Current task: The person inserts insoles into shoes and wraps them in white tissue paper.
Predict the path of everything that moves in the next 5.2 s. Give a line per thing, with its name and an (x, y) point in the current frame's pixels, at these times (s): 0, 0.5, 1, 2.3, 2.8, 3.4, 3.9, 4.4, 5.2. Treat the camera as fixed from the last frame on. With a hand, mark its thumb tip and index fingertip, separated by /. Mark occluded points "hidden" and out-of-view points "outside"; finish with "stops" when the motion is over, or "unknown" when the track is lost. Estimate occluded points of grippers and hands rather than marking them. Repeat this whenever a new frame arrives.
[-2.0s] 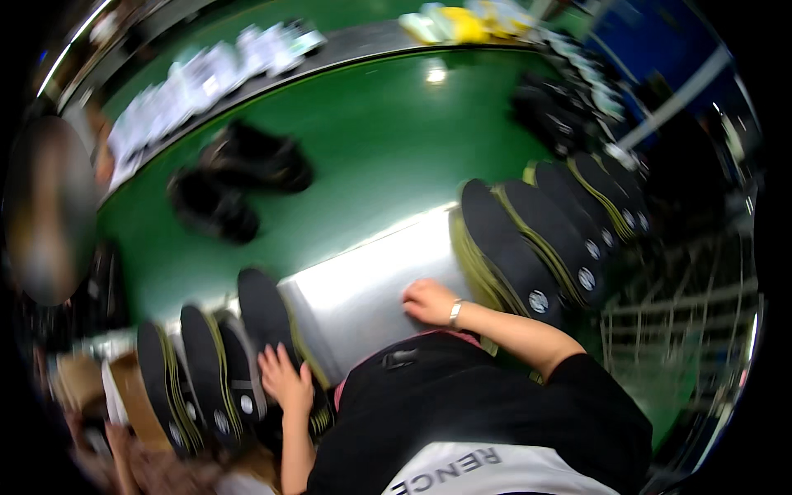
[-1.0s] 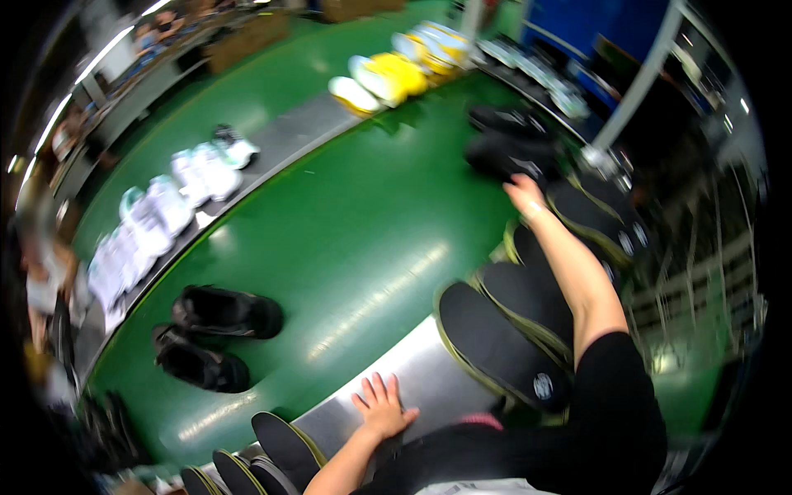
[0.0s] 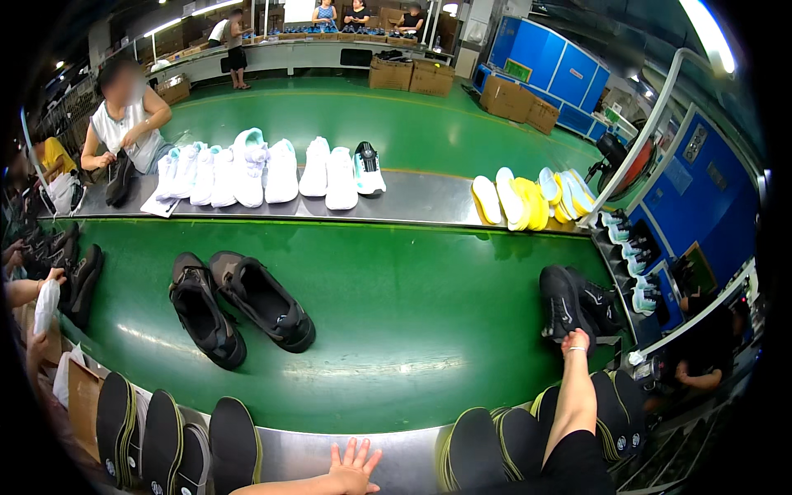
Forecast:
black sneaker: (563, 306) (546, 307) (544, 309) (563, 323) (525, 318) (319, 419) (323, 444) (329, 444) (330, 442)
black sneaker with hang tag: (598, 303) (598, 303) (598, 303) (586, 300) (562, 305) (386, 411) (383, 456) (383, 452) (387, 445)
white paper shoe stuffing: hidden hidden hidden hidden hidden (396, 415) (388, 465) (384, 456) (392, 430)
left hand: (378, 491)/(376, 453) (370, 488)/(365, 446) (362, 487)/(359, 450) (368, 483)/(370, 458) (383, 487)/(387, 447) (356, 475)/(295, 437) (322, 477)/(290, 445) (332, 435)/(331, 422) (335, 398)/(335, 390)
right hand: (568, 329)/(575, 326) (540, 331)/(558, 325) (544, 346)/(567, 333) (590, 342)/(596, 335) (551, 337)/(551, 326) (367, 452)/(377, 445) (409, 477)/(409, 469) (382, 437)/(388, 414) (388, 389)/(394, 393)

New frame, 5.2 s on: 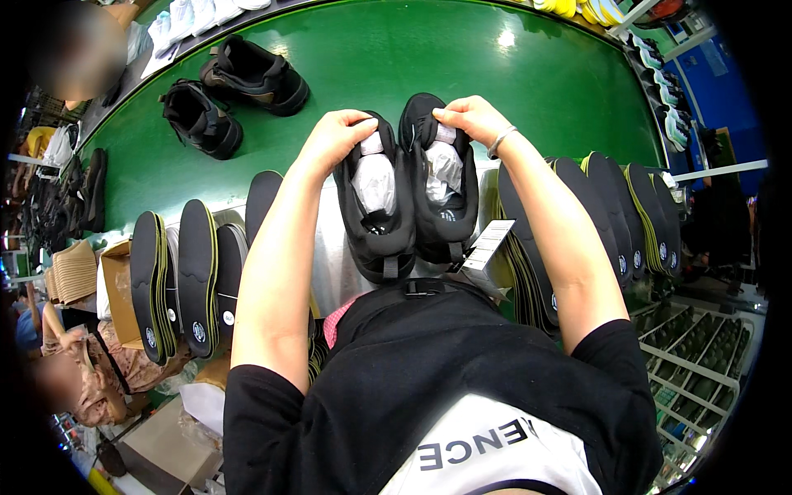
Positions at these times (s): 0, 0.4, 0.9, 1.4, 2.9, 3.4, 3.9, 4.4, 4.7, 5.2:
black sneaker: (375, 204) (374, 200) (382, 194) hidden (378, 200) (327, 277) stops
black sneaker with hang tag: (439, 183) (438, 183) (437, 180) (437, 181) (439, 176) (452, 139) (282, 134) (240, 123) (253, 110) (260, 115)
white paper shoe stuffing: (442, 170) (442, 168) (437, 169) (439, 170) (444, 188) (451, 108) (267, 95) (208, 111) (222, 97) (227, 103)
right hand: (433, 114)/(439, 125) (432, 114)/(437, 124) (428, 112)/(437, 123) (430, 115)/(435, 123) (455, 207)/(470, 180) (487, 136)/(488, 133) (396, 107)/(395, 59) (442, 155)/(436, 145) (460, 165)/(455, 158) (455, 213)/(457, 204)

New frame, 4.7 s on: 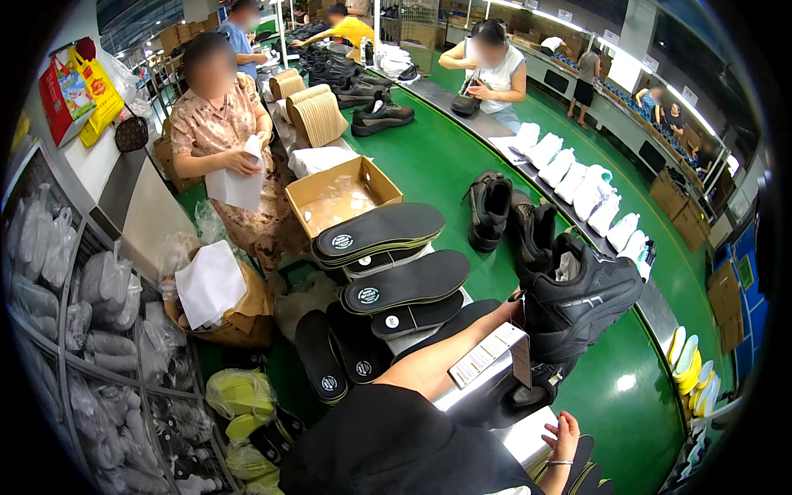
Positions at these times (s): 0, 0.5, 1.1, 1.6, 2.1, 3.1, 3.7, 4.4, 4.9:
black sneaker with hang tag: (578, 297) (569, 298) (573, 317) (592, 329) (588, 408) (566, 393) (569, 387) (567, 380) (566, 390)
white paper shoe stuffing: (567, 266) (558, 267) (569, 303) (592, 330) (586, 420) (558, 418) (564, 419) (572, 423) (560, 428)
left hand: (530, 280)/(545, 286) (536, 286)/(548, 293) (549, 308)/(555, 320) (577, 350)/(577, 330) (568, 437)/(566, 404) (583, 403)/(580, 398) (585, 405)/(580, 401) (571, 412)/(579, 403) (563, 412)/(573, 405)
right hand: (563, 418)/(562, 413) (519, 440)/(524, 437) (540, 423)/(539, 419) (586, 418)/(586, 408) (573, 445)/(590, 427) (545, 422)/(564, 427) (556, 418)/(565, 426) (562, 425)/(572, 438) (545, 430)/(566, 433)

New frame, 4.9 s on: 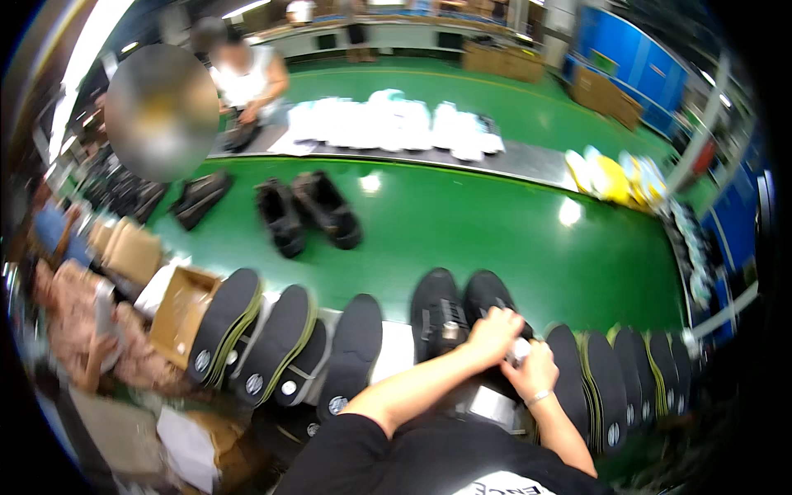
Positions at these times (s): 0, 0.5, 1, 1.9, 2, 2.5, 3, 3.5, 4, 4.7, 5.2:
black sneaker with hang tag: (495, 316) (505, 307) (512, 318) (495, 331) (499, 328) (500, 319) (485, 312) (502, 315) (495, 309) (488, 324) (488, 324)
white paper shoe stuffing: (519, 351) (538, 341) (539, 352) (516, 351) (527, 355) (527, 342) (505, 340) (534, 365) (541, 330) (535, 303) (539, 315)
left hand: (510, 336)/(514, 322) (526, 332)/(532, 313) (511, 377)/(528, 361) (483, 399)/(491, 385) (484, 397)/(490, 386) (513, 412)/(526, 380) (485, 385)/(487, 380) (490, 387)/(492, 380) (491, 384)/(494, 368) (509, 319)/(525, 283) (516, 326)/(529, 316)
right hand: (505, 364)/(529, 349) (527, 353)/(544, 336) (523, 367)/(543, 350) (508, 364)/(534, 352) (516, 366)/(540, 354) (517, 351)/(541, 341) (500, 349)/(526, 334) (542, 379)/(549, 373) (557, 319)/(570, 332) (546, 327)/(558, 304) (531, 348)/(536, 326)

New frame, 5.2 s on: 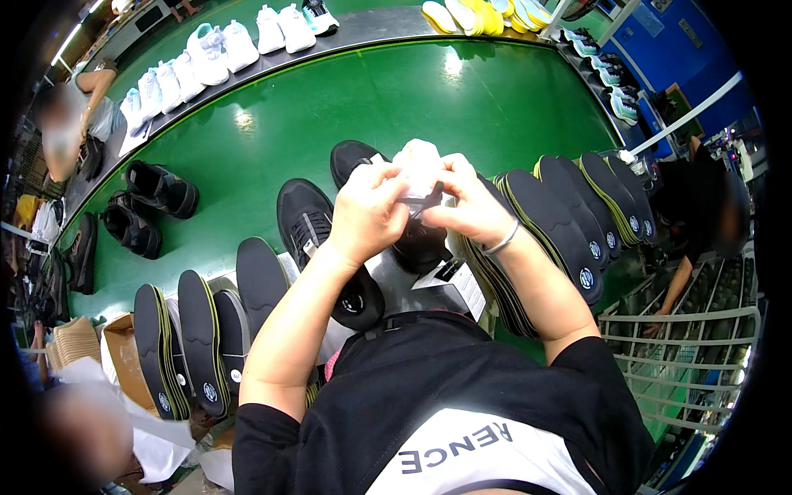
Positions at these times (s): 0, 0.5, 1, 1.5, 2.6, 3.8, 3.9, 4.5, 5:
white paper shoe stuffing: (418, 176) (429, 222) (408, 218) (418, 223) (337, 210) (435, 233) (437, 233) (350, 224) (338, 199)
white tissue paper sheet: (136, 427) (136, 427) (136, 427) (136, 427) (158, 438) (378, 116) (385, 115) (408, 141) (333, 238)
left hand: (395, 201)/(404, 182) (417, 245)/(421, 197) (430, 241)/(410, 194) (345, 177)/(353, 171) (165, 404)/(153, 382) (369, 253)/(354, 219) (363, 247)/(333, 206) (361, 231)/(370, 200) (364, 218)/(364, 186)
right hand: (429, 217)/(422, 189) (453, 191)/(448, 185) (401, 228)/(401, 204) (434, 250)/(439, 190) (415, 270)/(409, 170) (417, 254)/(434, 155) (421, 249)/(446, 141) (434, 239)/(446, 191) (465, 342)/(433, 349)

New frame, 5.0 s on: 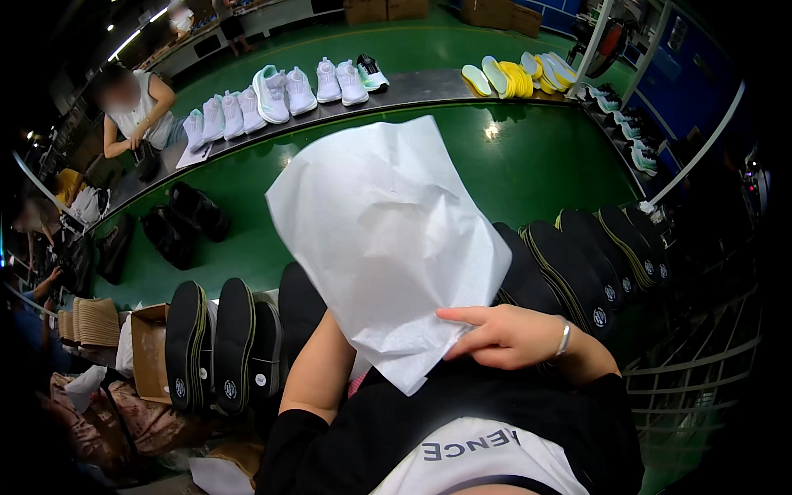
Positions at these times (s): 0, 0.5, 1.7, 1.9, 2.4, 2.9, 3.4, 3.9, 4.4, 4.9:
white paper shoe stuffing: (388, 225) (381, 203) (410, 225) (389, 233) (385, 235) (447, 212) (442, 212) (452, 205) (433, 193) (421, 232)
white tissue paper sheet: (386, 241) (492, 232) (455, 245) (447, 255) (438, 251) (446, 255) (449, 263) (438, 252) (437, 206) (419, 242)
left hand: (407, 241)/(408, 219) (426, 258)/(424, 228) (436, 274)/(443, 244) (422, 280)/(429, 256) (410, 304)/(426, 267) (343, 217)/(367, 199) (351, 187)/(354, 180) (356, 166)/(352, 160) (404, 196)/(445, 196) (374, 204)/(430, 200)
right hand: (480, 348)/(453, 351) (415, 266)/(422, 208) (438, 254)/(432, 206) (429, 257)/(410, 221) (445, 278)/(415, 227) (437, 249)/(487, 166) (445, 249)/(493, 170) (455, 225)/(499, 163) (440, 224)/(490, 160) (458, 239)/(440, 208)

